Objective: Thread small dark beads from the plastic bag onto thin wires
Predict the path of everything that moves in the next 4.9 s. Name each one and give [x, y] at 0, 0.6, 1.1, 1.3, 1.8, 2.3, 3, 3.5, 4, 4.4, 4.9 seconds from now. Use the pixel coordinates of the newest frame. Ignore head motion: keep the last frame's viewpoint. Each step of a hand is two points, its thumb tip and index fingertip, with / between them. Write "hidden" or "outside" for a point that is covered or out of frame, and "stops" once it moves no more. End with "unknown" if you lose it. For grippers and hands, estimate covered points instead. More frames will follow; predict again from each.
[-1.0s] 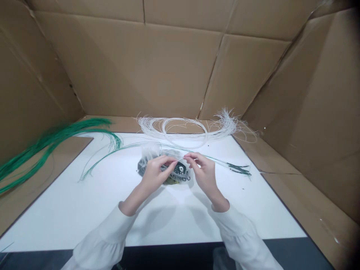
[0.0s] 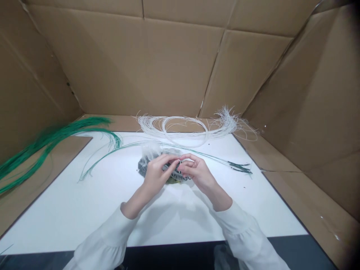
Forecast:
thin green wire with dark beads: [180, 160] [181, 162] [180, 167] [180, 167] [182, 163] [175, 153] [175, 150] [174, 148] [171, 145] [174, 147] [175, 118]
left hand: [177, 162]/[180, 161] [181, 167]/[182, 162] [181, 175]/[184, 167] [181, 175]/[185, 168] [185, 173]/[185, 165] [165, 157]/[169, 150] [163, 151]/[166, 150] [168, 148]/[170, 148] [163, 147]/[164, 149] [164, 148]/[163, 147] [117, 110]/[116, 112]
right hand: [179, 168]/[180, 161] [180, 166]/[181, 162] [181, 169]/[179, 170] [181, 170]/[178, 167] [185, 158]/[184, 161] [203, 146]/[201, 147] [212, 142]/[208, 143] [196, 150]/[195, 141] [184, 154]/[181, 154] [192, 155]/[190, 158] [234, 129]/[232, 132]

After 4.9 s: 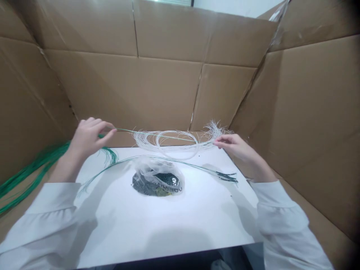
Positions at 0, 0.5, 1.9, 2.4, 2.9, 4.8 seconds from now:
thin green wire with dark beads: [164, 137] [159, 157] hidden hidden hidden hidden
single thin white wire: hidden hidden [161, 156] [167, 111] [168, 119] [50, 106]
left hand: [115, 132]/[113, 132] [103, 154]/[97, 159] [151, 160]/[154, 156] [165, 147]/[165, 139] unknown
right hand: [214, 143]/[214, 146] [220, 164]/[220, 167] [168, 156]/[166, 159] [164, 104]/[164, 107] [170, 130]/[168, 130] [171, 156]/[170, 152]

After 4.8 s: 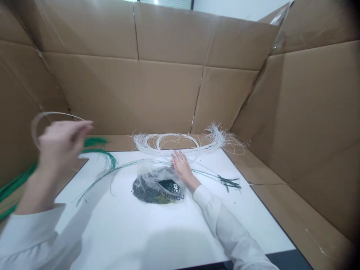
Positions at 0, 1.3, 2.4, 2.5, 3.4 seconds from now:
single thin white wire: [48, 113] [155, 160] [132, 153] [148, 149] [145, 144]
smaller bundle of green wires: [25, 189] [25, 189] [27, 162] [27, 164] [30, 174]
left hand: [102, 134]/[104, 128] [112, 155]/[107, 155] [120, 159]/[118, 155] [120, 159]/[118, 154] [78, 172]/[59, 165]
right hand: [173, 161]/[171, 155] [175, 154]/[175, 152] [130, 156]/[131, 155] [150, 152]/[148, 153] [146, 143]/[145, 146]

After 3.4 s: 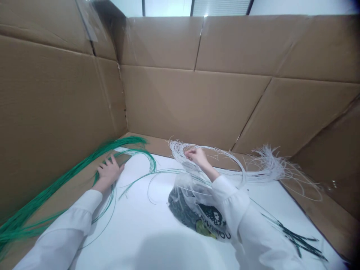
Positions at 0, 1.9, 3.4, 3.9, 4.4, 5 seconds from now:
single thin white wire: [186, 154] [218, 154] hidden hidden hidden hidden
smaller bundle of green wires: [104, 165] [94, 166] [86, 164] [83, 171] [67, 150] [29, 130]
left hand: [123, 164]/[112, 155] [104, 198]/[87, 179] [104, 173]/[99, 181] unknown
right hand: [187, 153]/[185, 155] [219, 155]/[218, 156] [145, 160]/[153, 152] [143, 158]/[146, 154] [153, 140]/[155, 138] [155, 154]/[161, 144]

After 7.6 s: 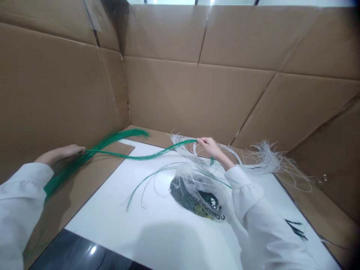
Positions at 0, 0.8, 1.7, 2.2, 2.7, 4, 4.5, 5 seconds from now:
single thin white wire: hidden hidden hidden hidden [204, 159] [273, 162] [306, 177] [285, 168]
smaller bundle of green wires: [132, 157] [106, 161] [109, 167] [123, 161] hidden [118, 149] [115, 149] [121, 150]
left hand: [88, 148]/[82, 155] [68, 141]/[91, 152] [123, 166]/[125, 161] [157, 153]/[160, 148] unknown
right hand: [197, 139]/[196, 145] [189, 148]/[189, 149] [175, 152]/[176, 149] [184, 147]/[181, 149] [205, 158]/[206, 162] [273, 161]/[272, 161] [308, 178]/[309, 178] [287, 167]/[285, 169]

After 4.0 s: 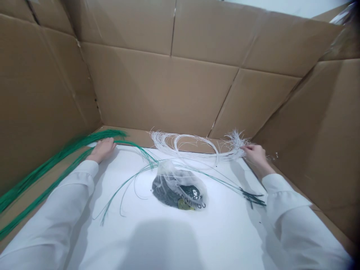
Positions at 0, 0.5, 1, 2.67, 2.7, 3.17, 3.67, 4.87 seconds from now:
bunch of green wires with beaded ends: [172, 163] [172, 163] [172, 163] [172, 163] [172, 163] [172, 163] [172, 163] [181, 165]
single thin white wire: [242, 149] [266, 157] [250, 152] [224, 164] [222, 163] [203, 161] [184, 153] hidden
single thin green wire: hidden hidden hidden hidden hidden [134, 166] hidden [127, 182]
left hand: [116, 143]/[113, 144] [110, 147]/[108, 143] [124, 148]/[124, 143] [113, 153]/[110, 153] [116, 152]/[112, 152] [200, 166]/[201, 168] [183, 147]/[179, 157] [230, 184]/[226, 183]
right hand: [242, 147]/[242, 148] [267, 158]/[268, 158] [252, 151]/[251, 153] [227, 163]/[224, 165] [225, 163]/[222, 164] [214, 165]/[206, 162] [232, 184]/[229, 186] [237, 188]/[235, 189]

